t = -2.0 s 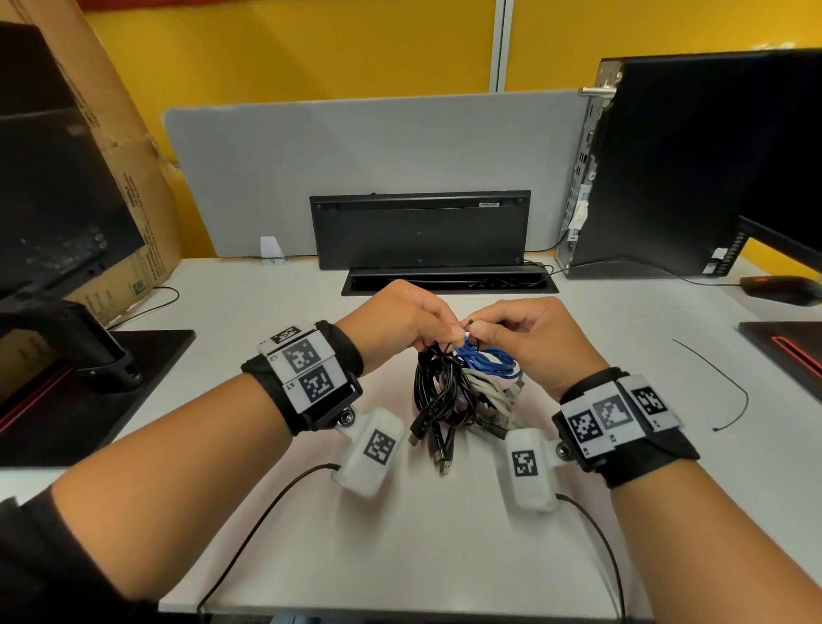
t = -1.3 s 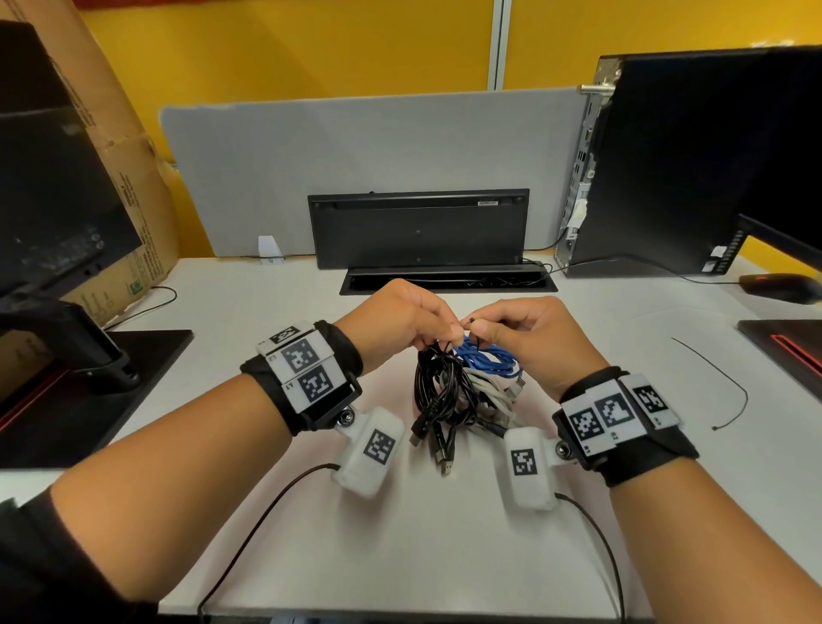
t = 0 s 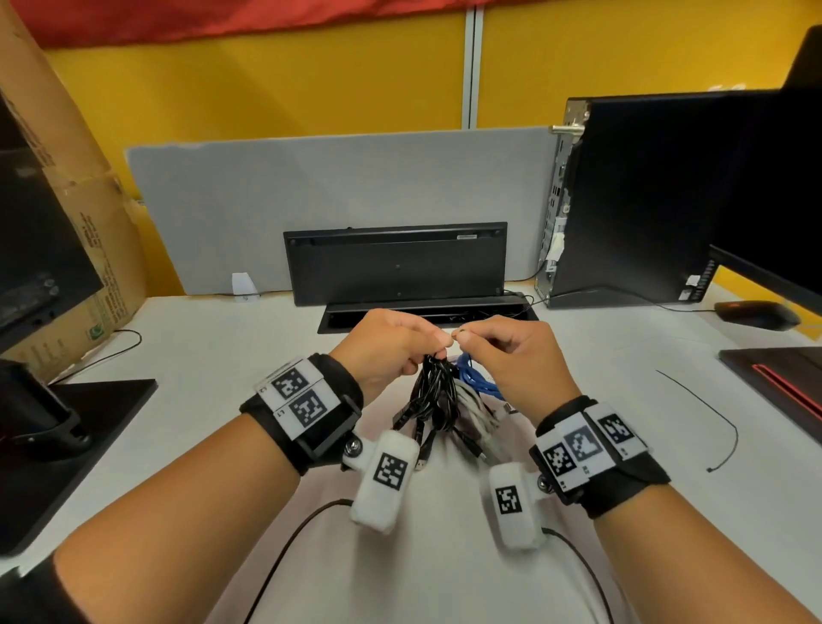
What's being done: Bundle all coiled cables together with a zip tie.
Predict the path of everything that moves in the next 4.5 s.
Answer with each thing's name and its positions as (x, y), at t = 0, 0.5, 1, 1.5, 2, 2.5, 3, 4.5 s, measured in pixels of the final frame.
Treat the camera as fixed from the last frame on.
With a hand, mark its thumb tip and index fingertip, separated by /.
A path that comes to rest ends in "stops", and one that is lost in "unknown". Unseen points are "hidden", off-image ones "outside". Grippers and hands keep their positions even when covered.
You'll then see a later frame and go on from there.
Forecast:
bundle of black, grey and blue coiled cables: (448, 395) (445, 358) (430, 337) stops
black zip tie: (453, 337) (448, 302) (438, 276) stops
left hand: (446, 341)/(447, 349) (436, 297)/(443, 302) (426, 276)/(433, 281) (433, 281)/(440, 287) stops
right hand: (462, 334)/(452, 336) (456, 303)/(449, 295) (452, 278)/(440, 274) stops

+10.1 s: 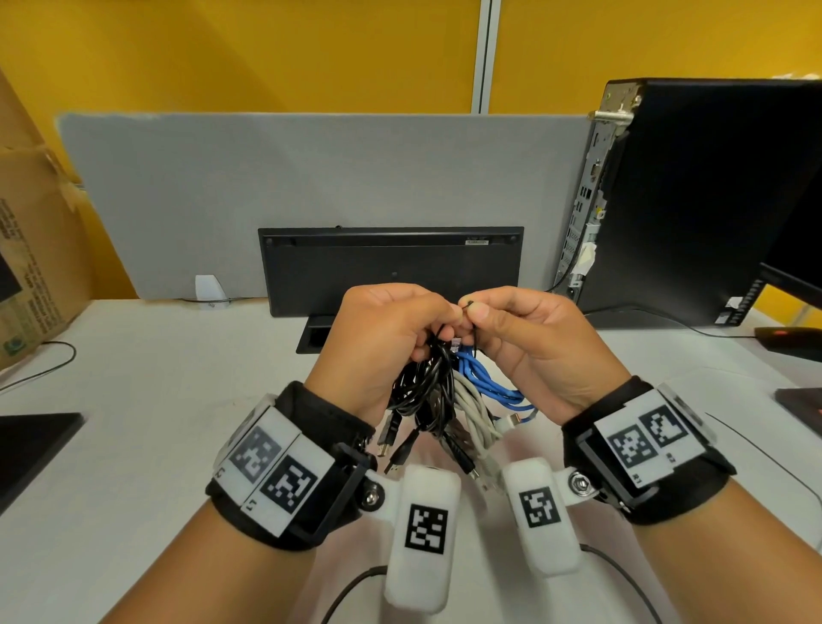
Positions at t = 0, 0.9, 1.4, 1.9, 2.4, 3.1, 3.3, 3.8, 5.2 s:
bundle of black, grey and blue coiled cables: (452, 391) (453, 401) (454, 409) stops
black zip tie: (466, 308) (462, 325) (461, 338) stops
left hand: (454, 312)/(466, 322) (449, 328)/(458, 337) (451, 344)/(455, 350) (447, 342)/(453, 347) (454, 344)/(458, 351) stops
right hand: (475, 314)/(457, 304) (466, 328)/(454, 324) (467, 341)/(456, 330) (475, 342)/(464, 333) (476, 344)/(464, 336) (475, 346)/(464, 333) (477, 343)/(466, 331) (475, 342)/(465, 331) (466, 344)/(459, 336)

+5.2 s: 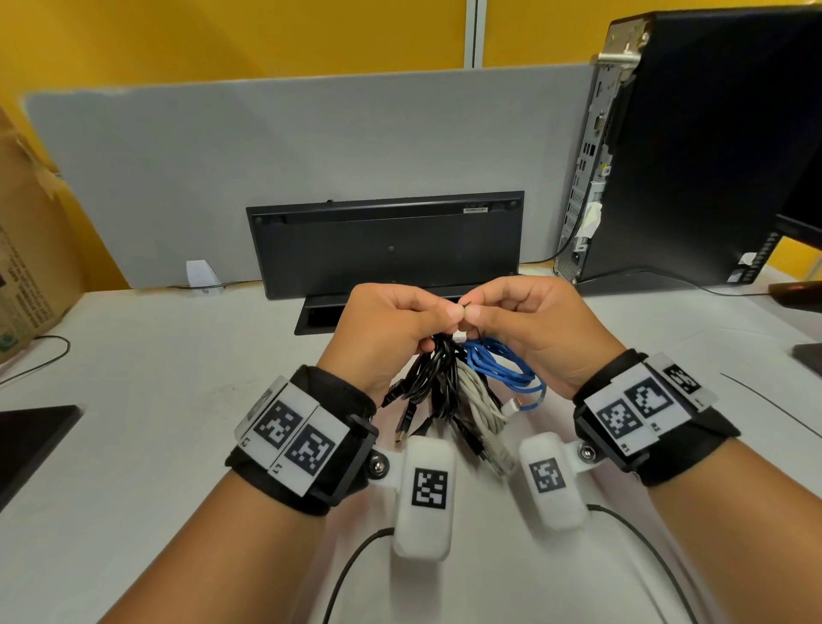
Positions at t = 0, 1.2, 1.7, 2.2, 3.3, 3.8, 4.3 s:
left hand: (455, 309)/(457, 318) (459, 309)/(467, 313) (447, 329)/(453, 334) (449, 334)/(453, 337) (443, 331)/(456, 333) (435, 328)/(445, 332) (415, 288)/(434, 300)
right hand: (468, 312)/(460, 304) (473, 307)/(466, 324) (479, 285)/(491, 298) (478, 284)/(486, 290) (506, 267)/(515, 299) (502, 264)/(510, 292) (529, 279)/(525, 299)

